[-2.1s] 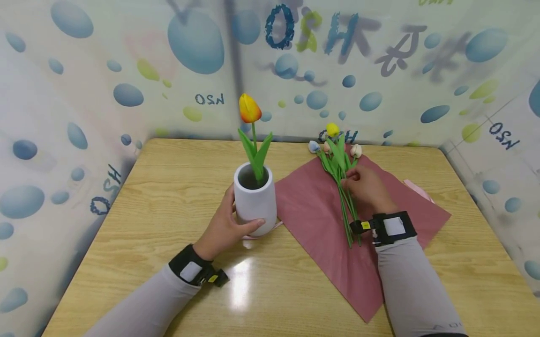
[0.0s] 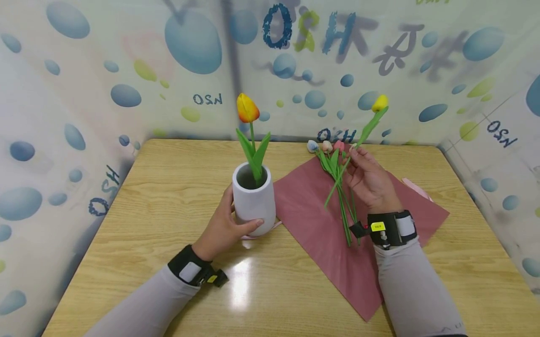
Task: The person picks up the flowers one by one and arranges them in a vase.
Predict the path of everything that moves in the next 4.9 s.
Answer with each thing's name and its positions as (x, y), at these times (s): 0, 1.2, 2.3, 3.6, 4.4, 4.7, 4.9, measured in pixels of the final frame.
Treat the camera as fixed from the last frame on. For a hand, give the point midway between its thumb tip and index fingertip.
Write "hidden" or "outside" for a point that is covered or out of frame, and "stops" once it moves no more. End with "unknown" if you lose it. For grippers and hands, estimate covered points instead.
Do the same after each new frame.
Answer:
yellow tulip: (355, 148) (333, 130) (306, 119) (278, 141) (269, 160) stops
right hand: (350, 150) (321, 133) (278, 146) (253, 166) (258, 168) (270, 173) (288, 168)

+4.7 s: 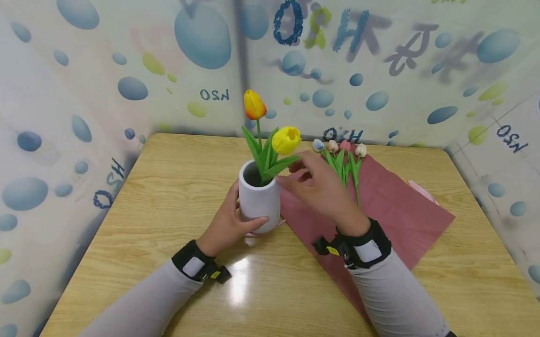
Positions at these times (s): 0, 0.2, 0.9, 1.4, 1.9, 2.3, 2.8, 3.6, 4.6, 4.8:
cream and pale pink tulip: (356, 183) (356, 183) (356, 183) (356, 183) (356, 183) (357, 186) (359, 185) (361, 185) (378, 153) (382, 151)
right hand: (278, 171) (296, 167) (345, 154) (353, 172) (351, 194) (352, 197) (353, 196) (353, 195) (364, 160) (367, 155)

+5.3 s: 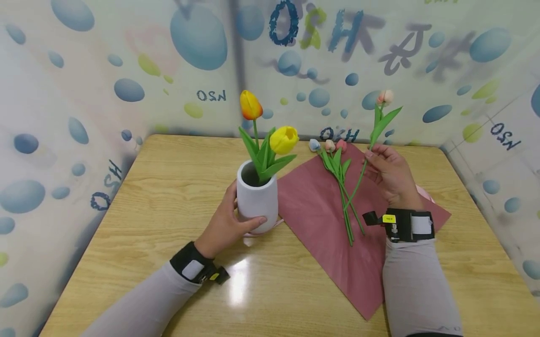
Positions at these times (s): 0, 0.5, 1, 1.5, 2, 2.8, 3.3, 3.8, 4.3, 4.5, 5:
cream and pale pink tulip: (371, 149) (370, 148) (370, 147) (372, 146) (365, 144) (336, 123) (319, 115) (286, 117) (259, 131) (255, 137) (253, 148)
left hand: (252, 198) (248, 193) (245, 181) (248, 184) stops
right hand: (364, 152) (363, 151) (364, 151) (365, 149) (360, 144) (317, 135) (290, 145) (271, 160) (265, 165) stops

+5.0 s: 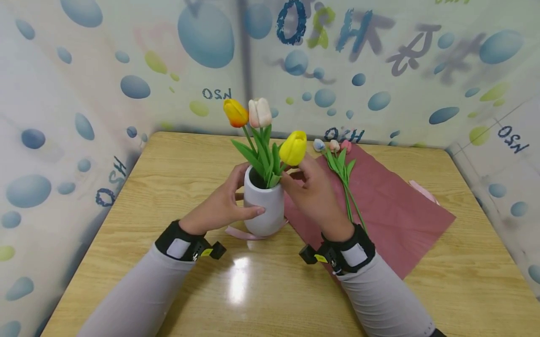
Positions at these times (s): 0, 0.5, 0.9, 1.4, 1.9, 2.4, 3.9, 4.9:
cream and pale pink tulip: (265, 148) (247, 148) stops
bluish white tulip: (340, 175) (340, 175) (340, 175) (340, 175) (340, 175) (345, 176) (342, 162) (364, 141)
right hand: (274, 167) (285, 166) (320, 151) (344, 147) (336, 171) (336, 178) (335, 162) (349, 146)

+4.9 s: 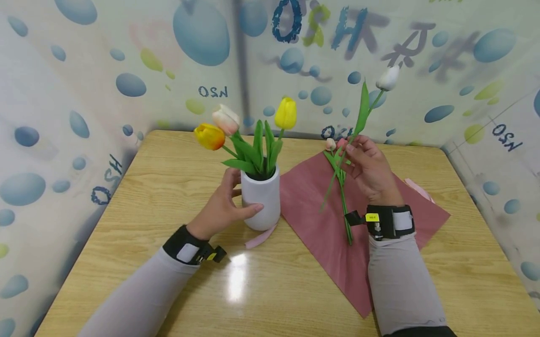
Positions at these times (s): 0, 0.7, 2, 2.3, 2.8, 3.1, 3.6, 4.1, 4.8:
bluish white tulip: (354, 137) (360, 133) (364, 131) (354, 128) (323, 127) (307, 130) (289, 134) (255, 155) (242, 163)
right hand: (345, 144) (350, 137) (346, 134) (327, 137) (288, 151) (281, 154) (273, 162) (270, 165) (276, 166)

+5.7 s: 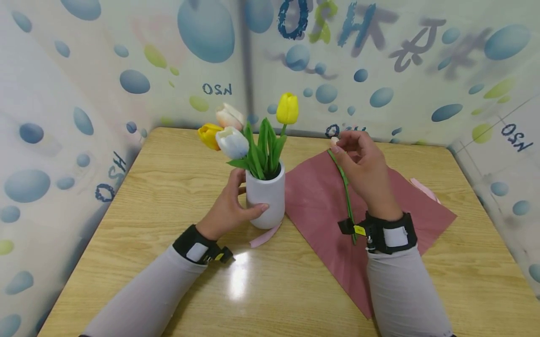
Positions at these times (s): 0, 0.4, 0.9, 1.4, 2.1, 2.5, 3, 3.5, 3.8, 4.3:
peach tulip: (344, 178) (344, 178) (344, 178) (344, 178) (344, 178) (345, 178) (346, 178) (347, 176) (347, 172) (351, 161)
right hand: (331, 141) (337, 147) (337, 165) (338, 177) (338, 184) (339, 184) (341, 185) (341, 182) (345, 176) (345, 161)

